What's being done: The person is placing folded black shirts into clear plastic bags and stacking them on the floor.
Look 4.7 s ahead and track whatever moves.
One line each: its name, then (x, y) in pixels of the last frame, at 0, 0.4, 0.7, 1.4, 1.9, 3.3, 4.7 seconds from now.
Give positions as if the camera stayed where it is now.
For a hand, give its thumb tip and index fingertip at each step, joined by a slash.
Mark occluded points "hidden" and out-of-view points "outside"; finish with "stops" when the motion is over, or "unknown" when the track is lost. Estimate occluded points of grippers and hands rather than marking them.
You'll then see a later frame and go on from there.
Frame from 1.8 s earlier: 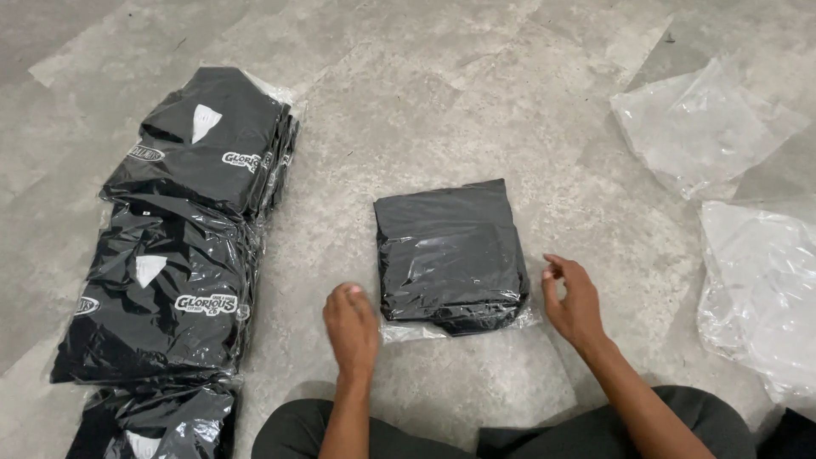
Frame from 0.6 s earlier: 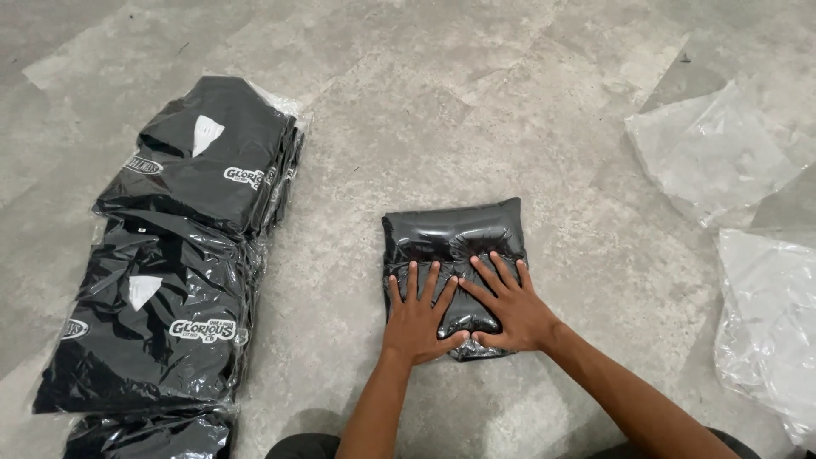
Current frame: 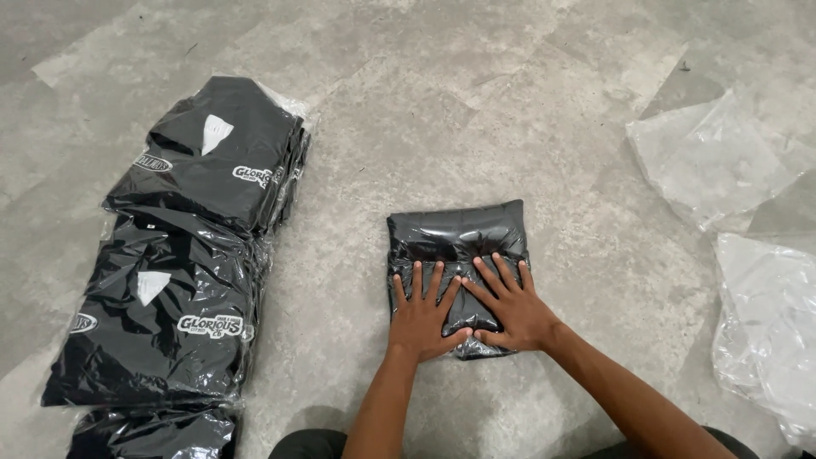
black shirt packed in clear plastic: (459, 278) (460, 280) (459, 281) (511, 342) (502, 359) (499, 375) outside
left hand: (471, 334)/(458, 280) (466, 305)/(461, 289) (496, 365)/(474, 334) (476, 357)/(475, 329) (366, 320)/(365, 289) (438, 334)/(412, 331) outside
right hand: (474, 335)/(460, 281) (480, 264)/(473, 241) (457, 234)/(450, 200) (558, 389)/(521, 377) (505, 419)/(487, 404) (555, 349)/(584, 349) outside/(242, 438)

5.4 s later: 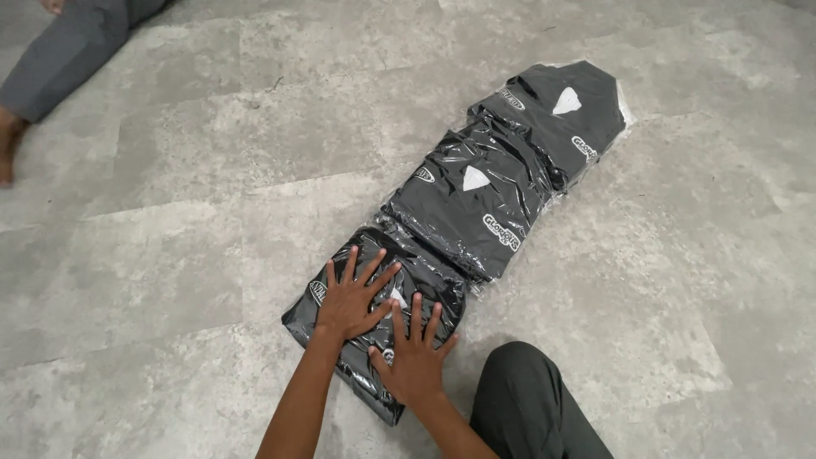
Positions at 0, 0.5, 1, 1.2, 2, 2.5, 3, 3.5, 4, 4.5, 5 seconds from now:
black shirt packed in clear plastic: (376, 319) (374, 323) (427, 280) stops
folded black collared shirt: hidden hidden outside outside outside outside outside (806, 435) (699, 359) (674, 355) (672, 360)
left hand: (395, 301)/(398, 263) (397, 301)/(401, 267) (710, 373)/(736, 366) outside outside outside outside (789, 405)/(739, 351) (690, 340)/(695, 294) (680, 349)/(680, 310) (680, 333)/(681, 307)
right hand: (369, 345)/(396, 302) (409, 338)/(412, 306) (787, 444)/(781, 427) outside outside outside outside outside (730, 360)/(773, 345) (704, 350)/(737, 337) (729, 357)/(747, 347)

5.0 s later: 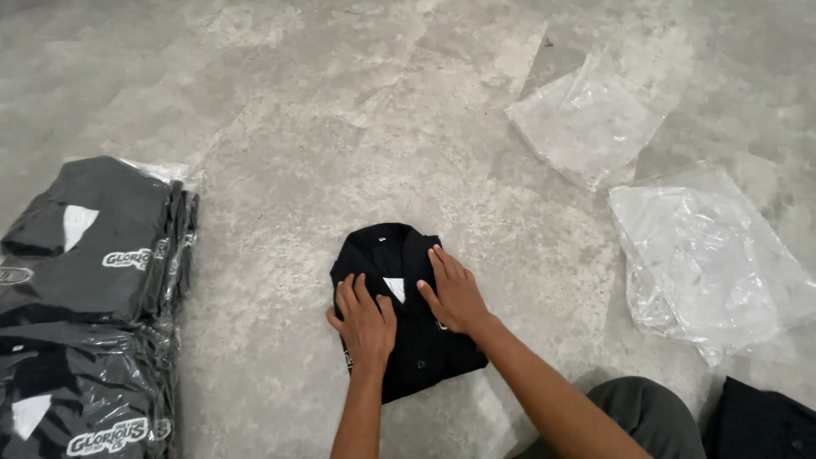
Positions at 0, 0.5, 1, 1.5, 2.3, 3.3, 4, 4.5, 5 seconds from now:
clear plastic bag: (587, 125) (587, 125) (579, 139) (650, 201) (647, 225) (455, 346) (364, 378) (312, 382) (280, 381)
left hand: (378, 298)/(362, 275) (535, 243)/(537, 220) (565, 221)/(559, 173) (633, 267)/(636, 256) (602, 296)/(600, 275) (439, 383)/(435, 384) outside/(427, 456) (347, 448)/(327, 449) (374, 368)/(357, 339)
right hand: (418, 282)/(429, 252) (581, 211)/(585, 175) (623, 184)/(610, 175) (713, 274)/(724, 223) (687, 288)/(685, 261) (481, 311)/(477, 304) (411, 337)/(358, 347) (432, 336)/(437, 327) (407, 354)/(405, 356)

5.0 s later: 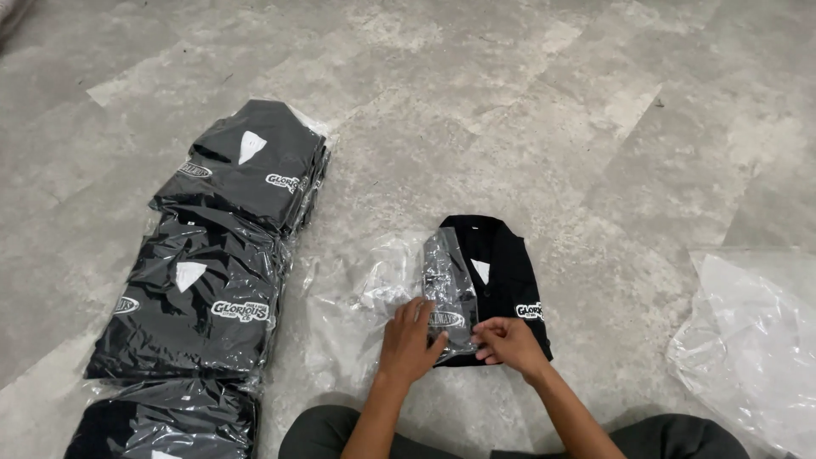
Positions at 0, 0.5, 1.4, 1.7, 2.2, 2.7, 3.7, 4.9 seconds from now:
folded black collared shirt: (485, 291) (489, 291) (553, 234) (547, 304) (545, 307) (543, 312) (552, 313) (569, 336)
clear plastic bag: (389, 303) (382, 298) (399, 296) (402, 302) (430, 299) (430, 299) (430, 299) (419, 296)
left hand: (445, 332)/(433, 304) (446, 338)/(427, 308) (442, 341)/(425, 305) (441, 343)/(420, 311) (489, 325)/(486, 309) (525, 329)/(498, 311) (468, 309)/(464, 297) (441, 349)/(435, 334)
right hand: (477, 329)/(472, 331) (507, 243)/(517, 260) (584, 235)/(585, 230) (592, 344)/(597, 297) (585, 316)/(599, 328) (576, 326)/(587, 314) (543, 351)/(587, 300) (566, 360)/(598, 334)

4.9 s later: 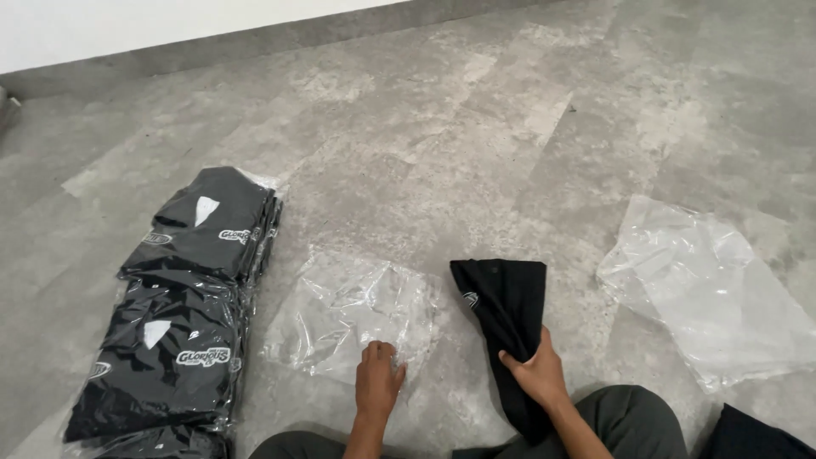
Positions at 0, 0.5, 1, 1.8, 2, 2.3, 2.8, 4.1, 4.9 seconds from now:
folded black collared shirt: (510, 331) (470, 334) (452, 350) (456, 339) (451, 354) (447, 348) (449, 343) (382, 319) (359, 273)
clear plastic bag: (354, 316) (330, 302) (329, 289) (338, 288) (340, 288) (326, 294) (337, 282) (352, 278) (333, 270)
left hand: (402, 365)/(394, 352) (384, 343)/(386, 339) (393, 338)/(395, 329) (385, 340)/(385, 334) (388, 342)/(389, 333) (386, 341)/(388, 333) (394, 344)/(397, 337) (376, 352)/(364, 339) (378, 347)/(366, 338)
right hand: (503, 353)/(532, 324) (484, 368)/(494, 317) (470, 383)/(456, 333) (469, 371)/(476, 323) (478, 391)/(469, 338) (464, 379)/(453, 334) (463, 372)/(452, 327) (379, 340)/(402, 326) (352, 286)/(372, 256)

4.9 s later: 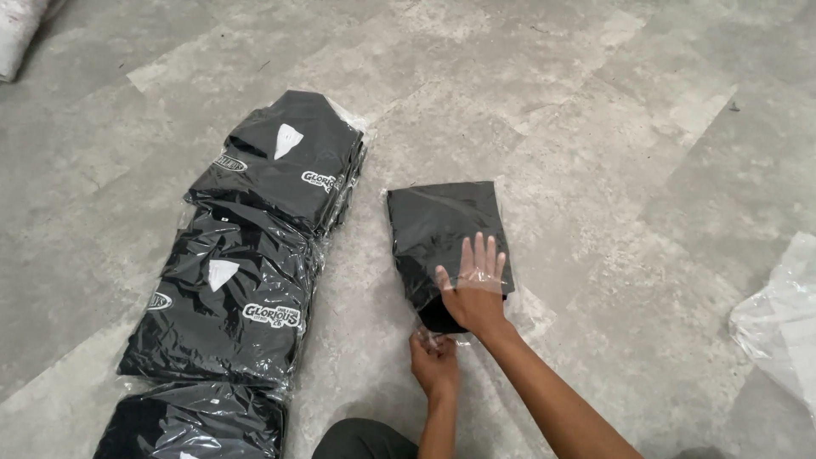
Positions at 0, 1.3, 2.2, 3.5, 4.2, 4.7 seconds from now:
folded black collared shirt: (449, 255) (509, 276) (509, 276) (508, 283) stops
clear plastic bag: (447, 259) (506, 281) (504, 288) (506, 288) stops
left hand: (446, 338)/(434, 324) (470, 338)/(475, 312) (456, 394)/(466, 358) (459, 354)/(438, 347) (443, 352)/(430, 345) (427, 322)/(415, 309)
right hand: (440, 269)/(467, 239) (551, 355)/(567, 339) (565, 387)/(567, 378) (569, 361)/(586, 354) (585, 358)/(594, 360) (627, 317)/(628, 311)

